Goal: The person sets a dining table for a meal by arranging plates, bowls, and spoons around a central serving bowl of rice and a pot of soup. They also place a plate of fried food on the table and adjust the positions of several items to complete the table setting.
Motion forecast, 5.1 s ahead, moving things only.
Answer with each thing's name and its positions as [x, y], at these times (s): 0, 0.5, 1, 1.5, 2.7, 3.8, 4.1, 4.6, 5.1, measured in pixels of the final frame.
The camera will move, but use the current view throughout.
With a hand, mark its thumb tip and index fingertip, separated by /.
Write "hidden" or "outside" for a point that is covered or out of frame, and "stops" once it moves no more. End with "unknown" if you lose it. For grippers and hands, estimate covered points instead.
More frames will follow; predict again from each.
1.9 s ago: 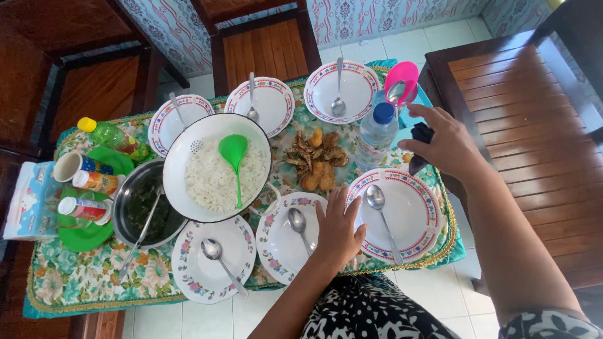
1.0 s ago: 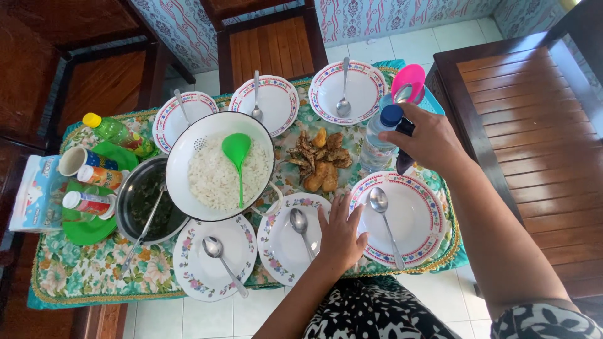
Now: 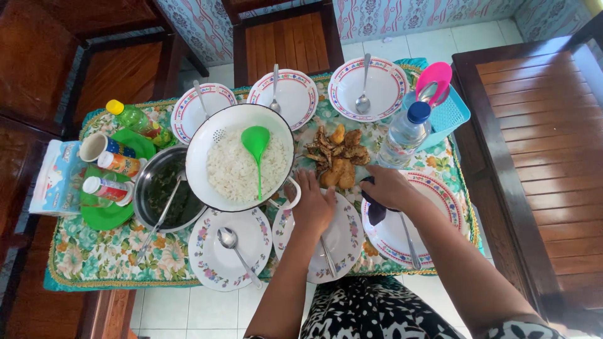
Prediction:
dark purple cloth: [373, 204] [368, 201] [367, 203] [366, 204] [366, 205] [323, 217] [307, 217] stops
left hand: [333, 188]/[312, 174] [329, 185]/[308, 174] [330, 189]/[305, 174] [328, 189]/[305, 175] [330, 192]/[308, 178] [284, 229]/[283, 229] [205, 199]/[187, 191] [208, 198]/[196, 186] [212, 199]/[199, 185]
right hand: [359, 183]/[365, 167] [355, 182]/[361, 166] [357, 184]/[364, 167] [356, 184]/[365, 170] [355, 186]/[362, 170] [305, 196]/[306, 175] [294, 198]/[299, 180] [301, 192]/[305, 175] [301, 189]/[306, 172]

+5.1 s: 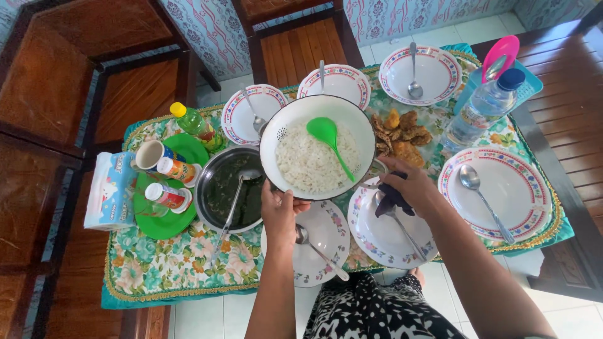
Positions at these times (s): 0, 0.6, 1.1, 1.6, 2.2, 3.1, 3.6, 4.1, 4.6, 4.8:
dark purple cloth: [391, 196] [397, 204] [374, 279] [365, 281] [356, 288] hidden hidden [404, 263] [410, 256] [409, 250]
metal spoon: [317, 250] [317, 250] [317, 250] [317, 250] [317, 250] [308, 244] [308, 238] [311, 243] stops
left hand: [287, 191]/[267, 180] [285, 196]/[266, 182] [265, 243]/[264, 231] [266, 245]/[261, 233] [264, 244]/[263, 228] [265, 248]/[262, 233] [265, 247]/[264, 233] [266, 259]/[262, 257] [291, 270]/[283, 276] [342, 268]/[339, 244]
right hand: [382, 172]/[382, 156] [387, 181]/[387, 170] [356, 261]/[346, 249] [348, 268]/[340, 246] [341, 269]/[341, 249] [320, 261]/[327, 258] [322, 255]/[328, 252] [397, 232]/[399, 231] [406, 228]/[402, 229] [399, 233]/[396, 233]

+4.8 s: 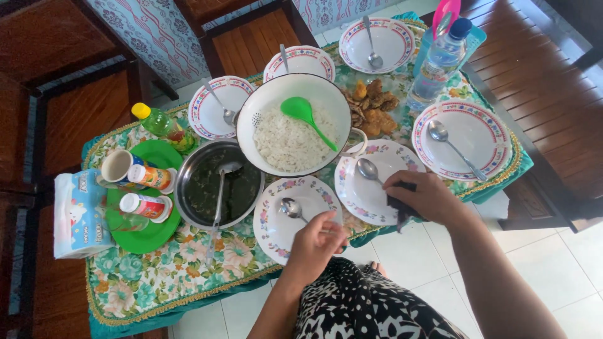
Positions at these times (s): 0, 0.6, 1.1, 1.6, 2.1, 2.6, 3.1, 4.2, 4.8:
dark purple cloth: [400, 202] [392, 219] [384, 219] [387, 212] [384, 212] [390, 217] [387, 217] [387, 243] [388, 258]
metal spoon: [454, 149] [448, 138] [444, 144] [456, 146] stops
left hand: [342, 233]/[334, 213] [395, 216]/[401, 206] [395, 212]/[395, 215] [398, 205]/[396, 208] [396, 206]/[395, 209] [386, 200]/[395, 208] [388, 207]/[392, 205] [381, 221]/[395, 235] [386, 233]/[391, 237]
right hand: [389, 190]/[385, 191] [446, 159]/[447, 150] [454, 152]/[450, 149] [457, 150]/[456, 145] [492, 135]/[502, 120] [499, 133]/[502, 123] [387, 191]/[388, 186] [404, 183]/[397, 180] [411, 188]/[404, 185]

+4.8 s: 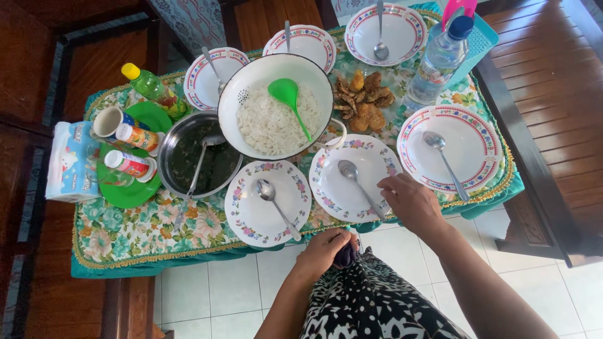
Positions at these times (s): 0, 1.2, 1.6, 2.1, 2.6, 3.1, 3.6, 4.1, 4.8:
dark purple cloth: [345, 254] [227, 234] [228, 231] [232, 226] [202, 232] [165, 223] [152, 197] [147, 187] [150, 183]
left hand: [347, 230]/[353, 234] [229, 218]/[239, 217] [232, 219]/[238, 214] [237, 220]/[241, 208] [202, 229]/[206, 203] [165, 213]/[174, 195] [156, 190]/[160, 175] [145, 180]/[160, 170] [149, 176]/[164, 166]
right hand: [383, 190]/[378, 186] [273, 211]/[275, 207] [276, 212]/[279, 208] [286, 206]/[289, 196] [201, 243]/[199, 222] [193, 201]/[191, 194] [182, 109]/[184, 109] [221, 94]/[227, 87] [222, 88]/[223, 83]

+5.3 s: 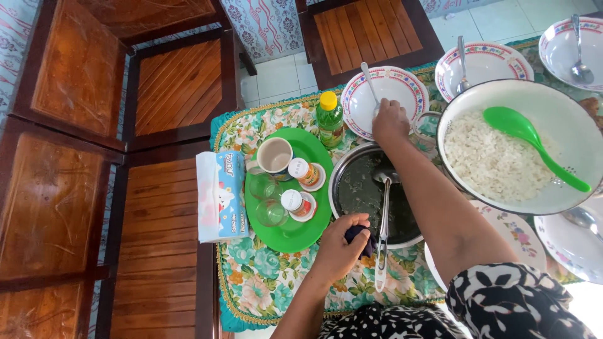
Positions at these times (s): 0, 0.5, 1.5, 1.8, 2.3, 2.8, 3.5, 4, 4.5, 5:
dark purple cloth: [359, 237] [439, 261] outside outside outside outside outside outside outside outside
red-patterned white bowl: [484, 73] [484, 73] [497, 70] [481, 74] stops
metal spoon: [463, 68] [463, 68] [463, 68] [463, 68] [476, 64] [448, 70] [449, 76] [473, 66] [494, 69] [494, 69]
left hand: [367, 230]/[368, 215] [445, 255]/[447, 237] outside outside outside outside outside outside outside outside
right hand: [377, 116]/[383, 103] [397, 136]/[391, 116] [577, 85]/[558, 84] [525, 85]/[515, 81] [486, 93]/[475, 89] [457, 96]/[454, 93] [473, 83]/[467, 89] [479, 86]/[465, 77] [548, 68]/[539, 61] [554, 78]/[552, 79]

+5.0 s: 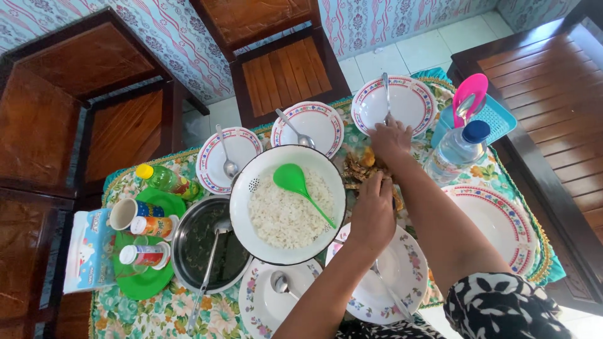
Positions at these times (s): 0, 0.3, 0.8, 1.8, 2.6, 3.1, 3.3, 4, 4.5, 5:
dark purple cloth: [386, 209] [390, 203] [389, 199] [389, 200] hidden hidden hidden hidden hidden [378, 279]
metal spoon: [295, 130] [295, 130] [295, 130] [295, 130] [295, 130] [299, 119] [301, 118] [304, 124] stops
left hand: [388, 207]/[385, 180] [390, 207]/[384, 180] [389, 202]/[384, 176] [388, 202]/[384, 177] [383, 210]/[379, 190] [381, 214]/[376, 203] [381, 215]/[377, 202] [377, 209]/[376, 188] [389, 216]/[388, 192] [380, 290]/[374, 250]
right hand: [369, 128]/[376, 127] [382, 129]/[380, 127] [388, 124]/[386, 112] [385, 124]/[388, 112] [323, 148]/[311, 138] [313, 148]/[300, 145] [312, 146]/[301, 142] [376, 125]/[370, 116] [365, 134]/[355, 123] [367, 287]/[374, 248]

